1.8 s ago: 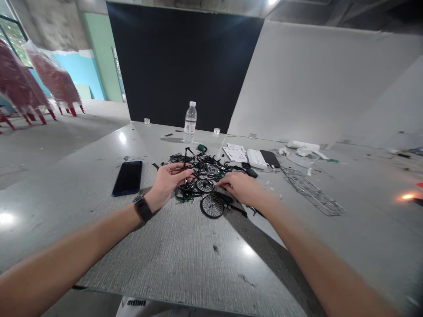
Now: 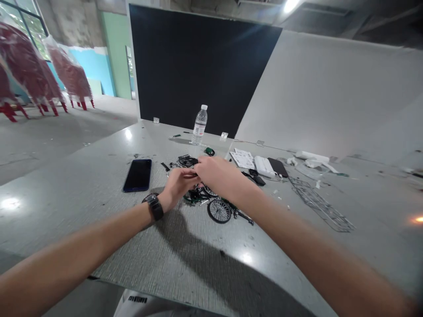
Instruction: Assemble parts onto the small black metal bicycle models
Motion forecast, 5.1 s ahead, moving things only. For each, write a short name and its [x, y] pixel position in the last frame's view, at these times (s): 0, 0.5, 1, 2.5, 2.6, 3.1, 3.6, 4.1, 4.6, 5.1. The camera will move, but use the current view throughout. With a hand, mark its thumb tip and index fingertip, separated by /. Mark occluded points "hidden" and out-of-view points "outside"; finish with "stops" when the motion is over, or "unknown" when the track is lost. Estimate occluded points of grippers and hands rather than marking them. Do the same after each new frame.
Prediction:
small black metal bicycle model: [200, 182] [202, 184] [200, 183] [214, 196] [214, 197] [212, 197] [210, 180] [208, 177] stops
left hand: [207, 179]/[204, 181] [207, 181]/[204, 183] [208, 183]/[205, 183] [217, 189]/[214, 189] [217, 188]/[214, 188] [216, 188]/[213, 188] [211, 174]/[208, 168] [206, 173]/[209, 164] [205, 175]/[210, 161] [205, 176]/[211, 162]
right hand: [209, 176]/[200, 178] [210, 175]/[201, 178] [202, 174]/[196, 171] [208, 177]/[205, 177] [208, 178]/[207, 178] [211, 179]/[207, 180] [215, 178]/[216, 182] [216, 181]/[212, 181] [214, 178]/[213, 182] [213, 177]/[216, 185]

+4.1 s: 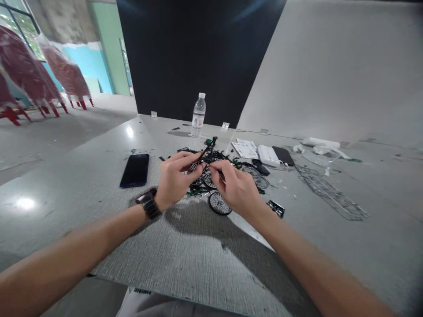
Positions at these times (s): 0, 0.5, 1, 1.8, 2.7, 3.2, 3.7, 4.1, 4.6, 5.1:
right hand: [214, 171]/[211, 172] [212, 169]/[211, 173] [210, 168]/[214, 176] [216, 170]/[211, 174] [212, 173]/[214, 180] [210, 169]/[214, 174] [210, 168]/[214, 175] [218, 162]/[225, 175] [211, 165]/[227, 171] [214, 165]/[229, 171]

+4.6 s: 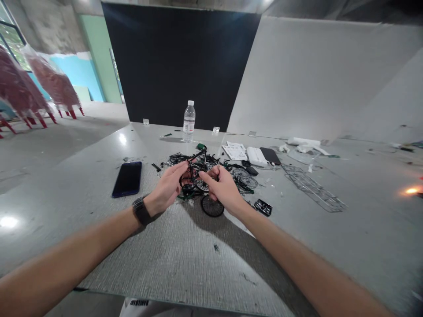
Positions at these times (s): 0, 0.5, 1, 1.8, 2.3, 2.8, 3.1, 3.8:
left hand: [189, 163]/[198, 162] [195, 172]/[197, 166] [200, 176]/[200, 166] [196, 170]/[195, 163] [192, 170]/[194, 160] [190, 179]/[204, 180] [189, 180]/[203, 178] [190, 165]/[190, 160]
right hand: [200, 169]/[216, 174] [203, 169]/[217, 174] [204, 169]/[220, 172] [200, 172]/[217, 175] [220, 162]/[219, 169] [207, 167]/[214, 177] [207, 169]/[211, 178] [208, 166]/[205, 169]

